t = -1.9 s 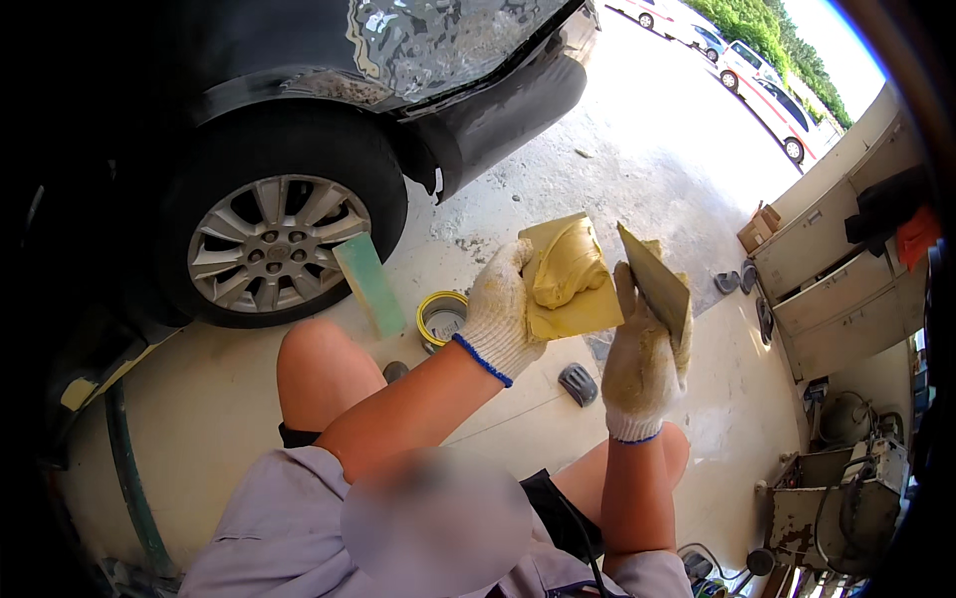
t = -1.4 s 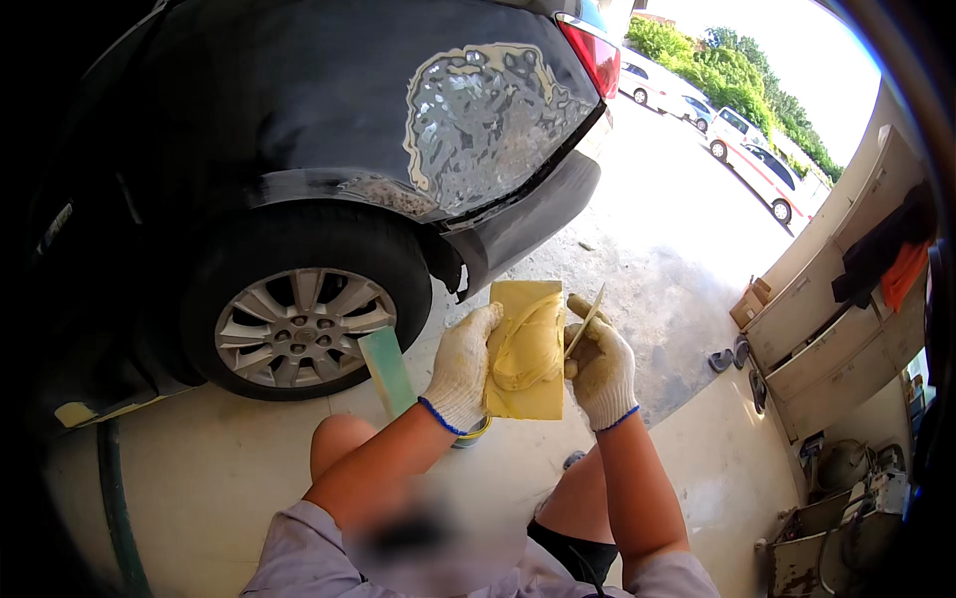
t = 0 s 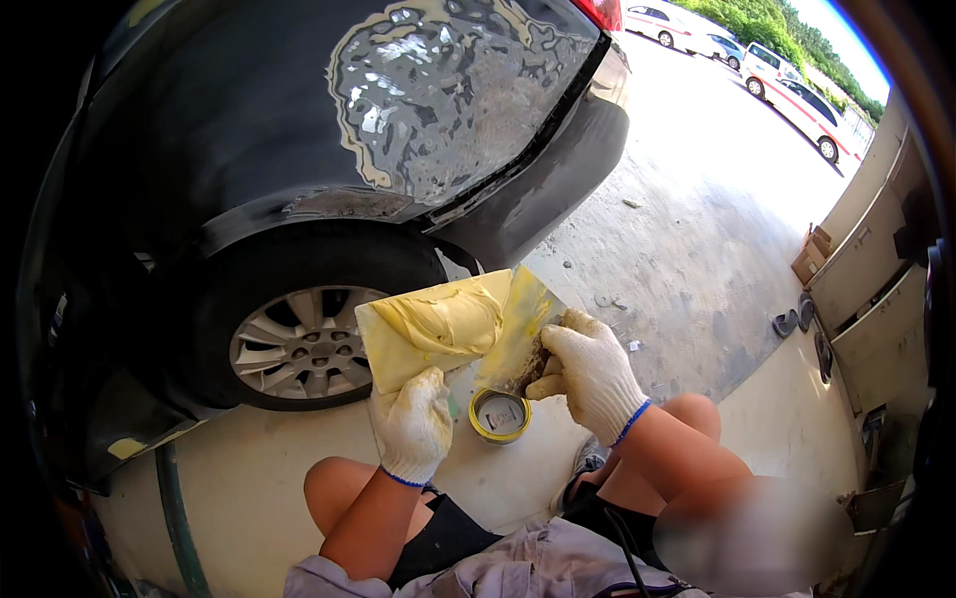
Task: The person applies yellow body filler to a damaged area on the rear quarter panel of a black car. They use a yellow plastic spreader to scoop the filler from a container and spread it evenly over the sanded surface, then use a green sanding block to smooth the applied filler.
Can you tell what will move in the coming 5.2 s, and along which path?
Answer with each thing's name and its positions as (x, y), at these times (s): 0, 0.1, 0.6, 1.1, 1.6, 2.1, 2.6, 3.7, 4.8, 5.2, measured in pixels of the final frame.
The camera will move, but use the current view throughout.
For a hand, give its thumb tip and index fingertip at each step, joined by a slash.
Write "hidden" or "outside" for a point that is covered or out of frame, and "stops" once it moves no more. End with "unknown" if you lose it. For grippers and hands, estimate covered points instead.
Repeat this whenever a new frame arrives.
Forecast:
filler-coated rectangular mixing plate: (433, 327) (435, 329) (446, 340) (484, 366) (492, 345) (508, 371) (487, 367) (472, 372) (516, 319) (455, 334)
thin metal filler scraper: (521, 329) (521, 329) (519, 319) (530, 309) (563, 327) (549, 356) (581, 329) (526, 354) (560, 290) (524, 374)
left hand: (429, 373)/(423, 341) (431, 374)/(422, 339) (447, 383)/(433, 330) (477, 395)/(492, 354) (451, 343)/(480, 315) (474, 350)/(516, 315) (435, 344)/(481, 321) (442, 335)/(467, 335) (454, 310)/(490, 282) (406, 306)/(444, 294)
right hand: (547, 334)/(537, 334) (547, 332)/(535, 331) (542, 323)/(530, 329) (542, 320)/(529, 325) (561, 352)/(551, 313) (568, 386)/(553, 360) (604, 334)/(587, 311) (560, 385)/(532, 359) (565, 333)/(546, 291) (558, 401)/(518, 393)

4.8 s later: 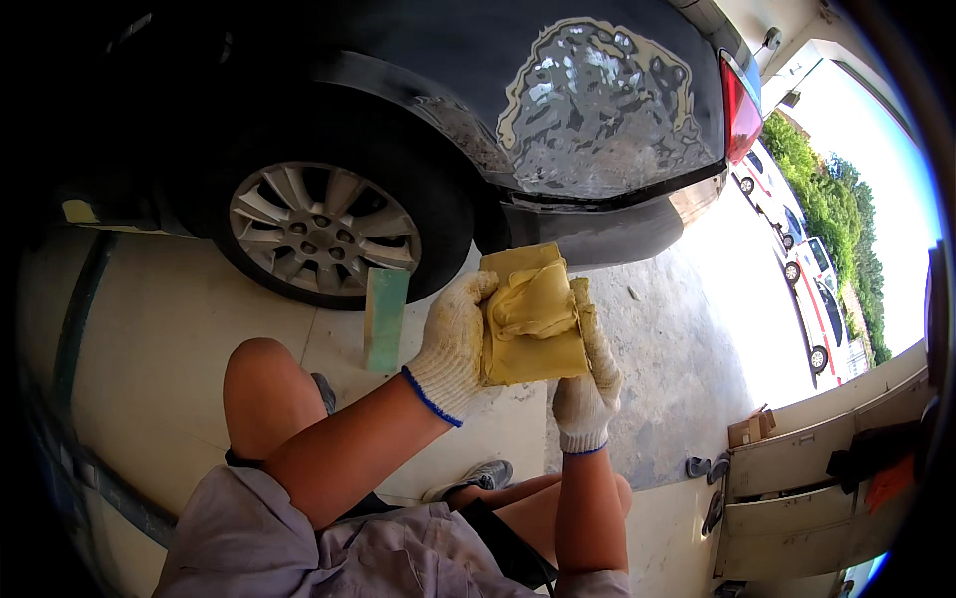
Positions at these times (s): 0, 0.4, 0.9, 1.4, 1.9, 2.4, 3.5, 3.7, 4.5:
filler-coated rectangular mixing plate: (532, 317) (478, 298) (495, 322) (553, 259) (533, 324) (470, 304) (541, 309) (502, 329) (500, 311)
thin metal filler scraper: (578, 317) (519, 365) (568, 316) (545, 342) (574, 315) (561, 337) (590, 304) (578, 316) (539, 297)
left hand: (487, 278)/(528, 275) (455, 248)/(486, 260) (487, 274)/(502, 290) (557, 217)/(539, 234) (496, 282)/(537, 279) (460, 249)/(476, 265) (495, 271)/(533, 267) (469, 277)/(509, 284) (501, 267)/(519, 280)
right hand: (560, 353)/(568, 310) (529, 404)/(512, 377) (587, 354)/(578, 316) (557, 389)/(532, 347) (564, 351)/(574, 313) (567, 374)/(558, 347) (577, 335)/(590, 296) (581, 351)/(576, 322) (566, 326)/(543, 290)

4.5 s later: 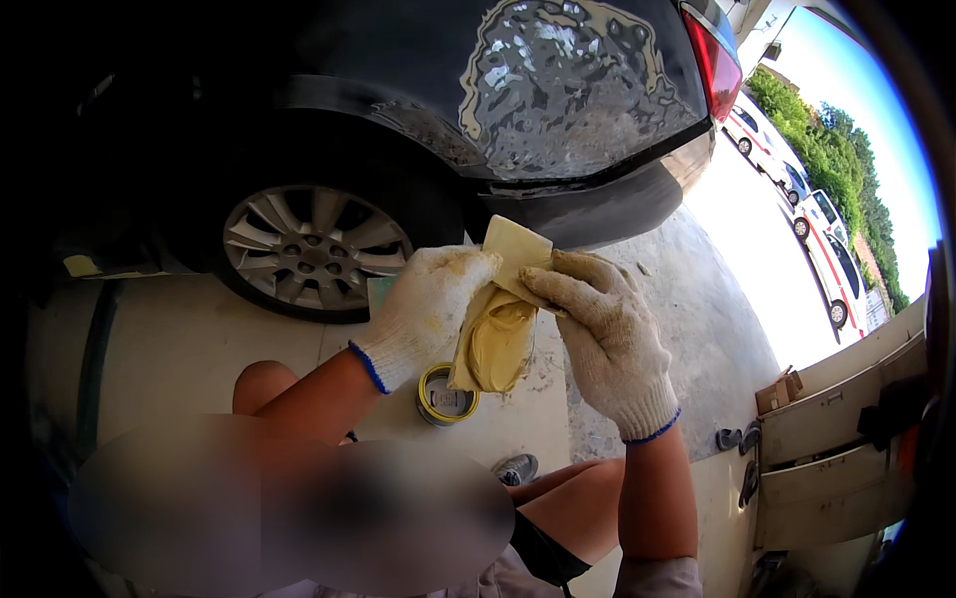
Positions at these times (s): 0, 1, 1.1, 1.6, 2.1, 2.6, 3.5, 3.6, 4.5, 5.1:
filler-coated rectangular mixing plate: (497, 306) (544, 301) (523, 315) (471, 293) (510, 242) (553, 307) (493, 308) (508, 318) (474, 124) (505, 320)
thin metal filler scraper: (533, 289) (599, 297) (569, 309) (552, 325) (505, 316) (607, 293) (574, 315) (544, 290) (577, 263) (570, 311)
left hand: (492, 261)/(514, 272) (500, 269)/(547, 258) (479, 278)/(521, 271) (441, 243)/(467, 252) (493, 199)/(509, 213) (498, 266)/(542, 257) (466, 265)/(489, 268) (486, 268)/(506, 276) (433, 83)/(482, 102) (464, 278)/(506, 272)
right hand: (565, 315)/(537, 281) (577, 324)/(582, 287) (564, 332)/(566, 297) (563, 366)/(536, 337) (548, 347)/(512, 312) (588, 323)/(594, 280) (590, 348)/(573, 316) (586, 318)/(563, 283) (621, 308)/(599, 254) (585, 347)/(575, 304)

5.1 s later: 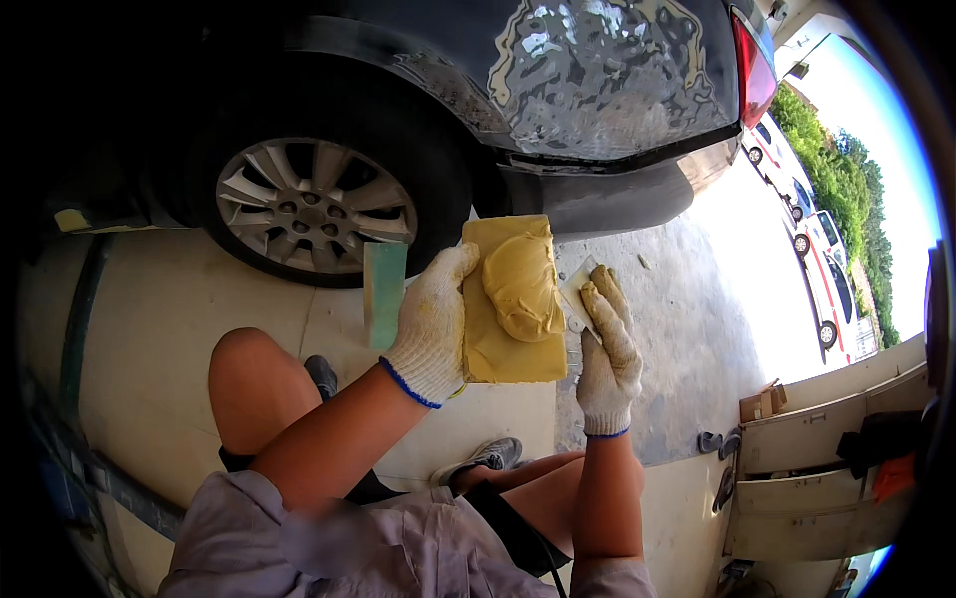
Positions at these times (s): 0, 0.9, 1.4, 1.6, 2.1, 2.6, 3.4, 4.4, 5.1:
filler-coated rectangular mixing plate: (512, 299) (525, 245) (524, 234) (556, 297) (488, 276) (522, 288) (581, 102) (529, 320) (466, 220)
thin metal filler scraper: (581, 296) (526, 306) (670, 239) (600, 285) (572, 330) (575, 263) (612, 266) (602, 285) (523, 329)
left hand: (473, 250)/(517, 248) (508, 216)/(528, 223) (465, 169)/(508, 167) (511, 247)/(556, 241) (468, 210)/(503, 223) (508, 230)/(530, 241) (505, 25)/(541, 56) (501, 248)/(532, 259) (422, 228)/(427, 188)
right hand: (592, 335)/(588, 289) (560, 344)/(536, 303) (644, 303)/(660, 252) (583, 319)/(599, 281) (577, 365)/(560, 336) (612, 302)/(595, 262) (642, 311)/(630, 257) (612, 278)/(580, 257) (555, 351)/(541, 336)

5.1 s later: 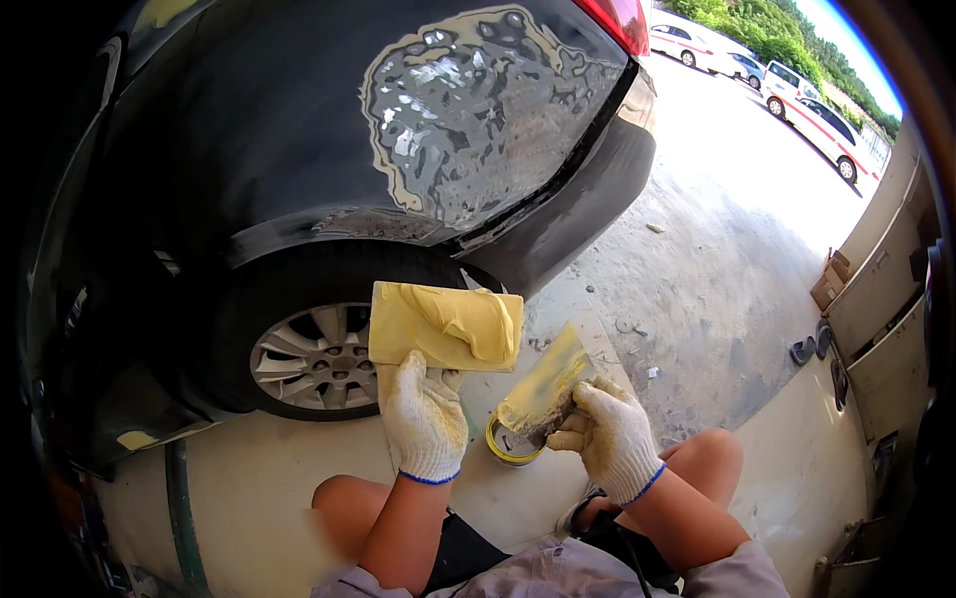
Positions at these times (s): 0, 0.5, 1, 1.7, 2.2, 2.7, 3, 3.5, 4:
filler-coated rectangular mixing plate: (445, 326) (454, 347) (481, 359) (477, 381) (496, 386) (485, 383) (489, 385) (501, 395) (486, 388)
thin metal filler scraper: (548, 381) (539, 356) (555, 332) (589, 287) (522, 384) (520, 383) (531, 368) (579, 348) hidden
left hand: (413, 354)/(402, 317) (434, 389)/(420, 347) (470, 399)/(467, 356) (436, 365)/(455, 339) (465, 366)/(504, 343) (442, 362)/(489, 333) (435, 365)/(474, 336) (453, 365)/(481, 343) (435, 360)/(468, 339)
right hand: (583, 386)/(568, 377) (569, 363)/(557, 367) (577, 347)/(561, 350) (607, 319)/(585, 302) (538, 419)/(529, 388) (538, 414)/(524, 391) (546, 391)/(533, 362) (574, 323)/(543, 309) (543, 401)/(526, 391)

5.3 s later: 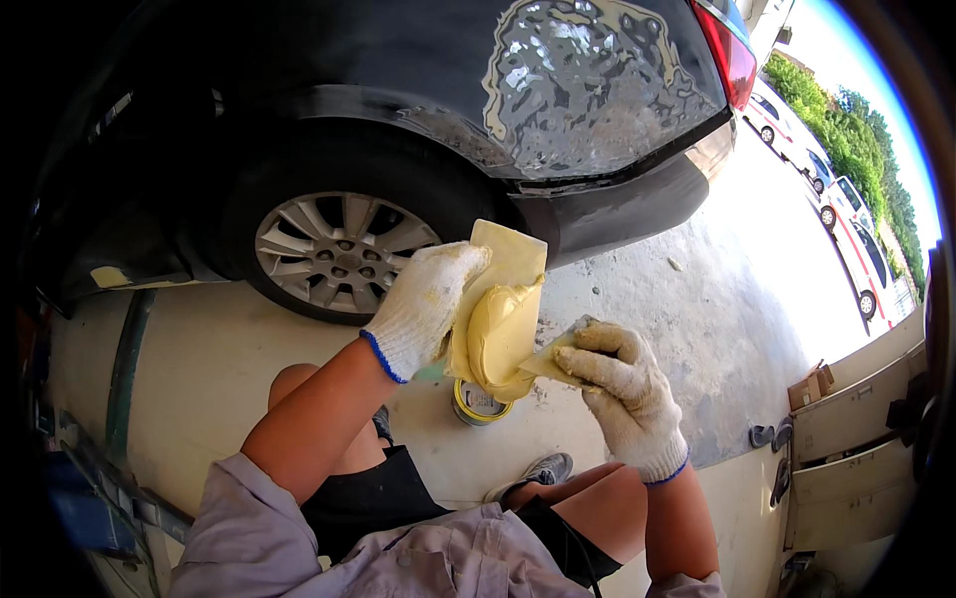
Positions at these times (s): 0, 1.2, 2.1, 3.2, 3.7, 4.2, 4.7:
filler-coated rectangular mixing plate: (497, 306) (532, 309) (554, 236) (492, 308) (528, 272) (522, 275) (491, 265)
thin metal filler scraper: (560, 354) (614, 308) (551, 322) (589, 324) (542, 319) (605, 226) (602, 274)
left hand: (484, 254)/(502, 267) (494, 259)/(532, 260) (537, 219)/(546, 238) (470, 251)/(496, 260) (510, 239)/(530, 249) (468, 228)/(509, 218) (464, 222)/(506, 221)
right hand: (577, 394)/(558, 361) (615, 367)/(604, 325) (565, 364)/(543, 324) (599, 377)/(577, 347) (573, 356)/(546, 317) (614, 302)/(611, 235) (620, 288)/(610, 258)

